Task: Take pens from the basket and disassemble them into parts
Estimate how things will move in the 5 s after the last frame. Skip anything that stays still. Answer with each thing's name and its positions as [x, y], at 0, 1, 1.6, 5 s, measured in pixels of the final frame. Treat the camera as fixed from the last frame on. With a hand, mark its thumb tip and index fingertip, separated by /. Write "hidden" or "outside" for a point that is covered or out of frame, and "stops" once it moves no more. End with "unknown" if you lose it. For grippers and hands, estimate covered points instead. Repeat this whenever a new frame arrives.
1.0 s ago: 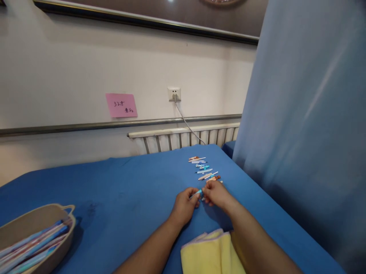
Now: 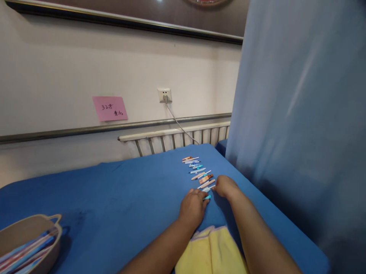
light blue pen barrel with teal end: [207, 198] [204, 196] [205, 197] [203, 205]
left hand: [208, 199]/[209, 198] [202, 201]/[203, 196] [201, 200]/[205, 196] outside

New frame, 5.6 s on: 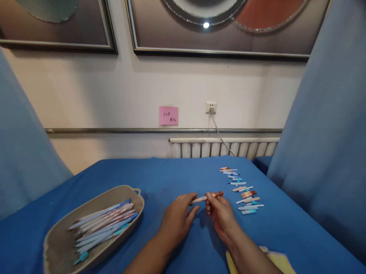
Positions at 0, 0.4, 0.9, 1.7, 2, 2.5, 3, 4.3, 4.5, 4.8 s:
peach pen front barrel: [200, 199] [194, 203] [196, 204] [197, 204] [196, 205] [194, 209] [197, 205] [196, 207] stops
left hand: [197, 208]/[199, 199] [193, 207]/[195, 204] [195, 206]/[198, 207] [193, 201]/[193, 213] [193, 201]/[195, 210] [194, 201]/[194, 205] [197, 206]/[196, 205] [197, 205]/[195, 212] [198, 207]/[196, 212] [198, 208]/[196, 215]
right hand: [208, 194]/[208, 199] [205, 194]/[205, 199] [205, 195]/[204, 199] [204, 195]/[204, 202] [203, 195]/[204, 203] [202, 196]/[202, 203] [201, 197]/[202, 204] [209, 192]/[210, 199] stops

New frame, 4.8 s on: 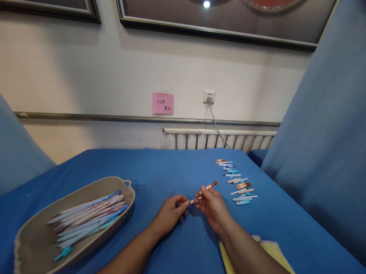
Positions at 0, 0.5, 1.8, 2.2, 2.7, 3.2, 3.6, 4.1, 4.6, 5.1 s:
peach pen front barrel: [190, 202] [185, 195] [185, 199] [182, 198] [182, 198] [181, 197] [183, 200] [182, 197] [180, 196] [177, 194]
orange patterned pen rear barrel: [208, 188] [225, 182] [195, 198] [200, 200] [205, 197] [204, 194] [193, 203] [193, 198] [191, 194] [189, 191]
brown pen cap with clip: [214, 183] [231, 181] [203, 188] [205, 190] [210, 190] [208, 189] [207, 189] [206, 189] hidden hidden
white ink refill: [197, 199] [205, 196] [195, 208] stops
left hand: [192, 202]/[189, 207] [186, 196]/[183, 198] [193, 199]/[190, 208] [191, 198]/[188, 206] [191, 199]/[189, 206] [190, 197]/[190, 203] [194, 201]/[193, 208] [192, 199]/[188, 208] [189, 196]/[187, 203] [187, 193]/[185, 200]
right hand: [203, 185]/[201, 191] [217, 178]/[217, 186] [196, 192]/[195, 195] [198, 195]/[198, 199] [203, 193]/[204, 196] [206, 187]/[209, 192] [194, 197]/[195, 201] [206, 184]/[205, 190] [204, 194]/[205, 193] [208, 209]/[206, 208]

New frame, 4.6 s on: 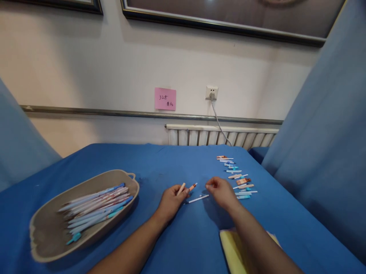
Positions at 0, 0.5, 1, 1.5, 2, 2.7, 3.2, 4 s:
peach pen front barrel: [181, 190] [179, 187] [199, 193] [253, 199] [248, 194] [254, 194] [257, 201] [251, 200]
orange patterned pen rear barrel: [192, 187] [190, 185] [210, 193] [260, 202] [252, 199] [255, 197] [256, 197] [248, 197]
brown pen cap with clip: hidden hidden hidden [266, 187] [251, 188] [255, 192] [252, 199] [252, 199]
white ink refill: [198, 199] [197, 201] [241, 196] [244, 195] stops
left hand: [191, 189]/[189, 196] [188, 187]/[186, 193] [207, 195]/[203, 203] [259, 202]/[253, 204] [250, 199]/[248, 196] [251, 195]/[254, 193] [254, 201]/[254, 199] [242, 202]/[242, 198]
right hand: [205, 187]/[206, 187] [208, 202]/[206, 201] [252, 196]/[251, 199] [271, 195]/[263, 188] [256, 192]/[253, 191] [258, 194]/[255, 192] [261, 189]/[257, 188] [256, 204]/[255, 198]

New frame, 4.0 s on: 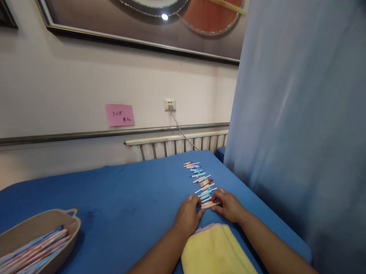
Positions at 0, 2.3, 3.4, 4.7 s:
orange patterned pen rear barrel: [207, 203] [204, 210] stops
pale blue pen with blue cap: hidden [113, 216] [148, 215] [149, 214]
left hand: [202, 210]/[202, 206] [110, 223]/[110, 228] [144, 222]/[144, 218] [143, 221]/[144, 221]
right hand: [214, 208]/[213, 202] [137, 233]/[131, 231] [158, 202]/[160, 202] [153, 206]/[155, 212]

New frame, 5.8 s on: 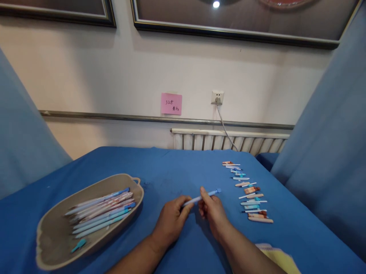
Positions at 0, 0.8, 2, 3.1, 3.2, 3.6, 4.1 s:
pale blue pen with blue cap: [200, 198] [200, 198] [184, 200] [182, 205] [183, 205] [185, 203] [186, 203]
left hand: [194, 205]/[195, 209] [192, 200]/[191, 206] [184, 191]/[185, 193] [181, 191]/[181, 194] [181, 191]/[181, 196] [185, 195]/[185, 196] [184, 195]/[183, 195]
right hand: [202, 188]/[202, 206] [198, 190]/[201, 206] [185, 204]/[185, 218] [183, 209]/[185, 223] [183, 208]/[184, 222] [185, 206]/[186, 219] [185, 206]/[186, 217]

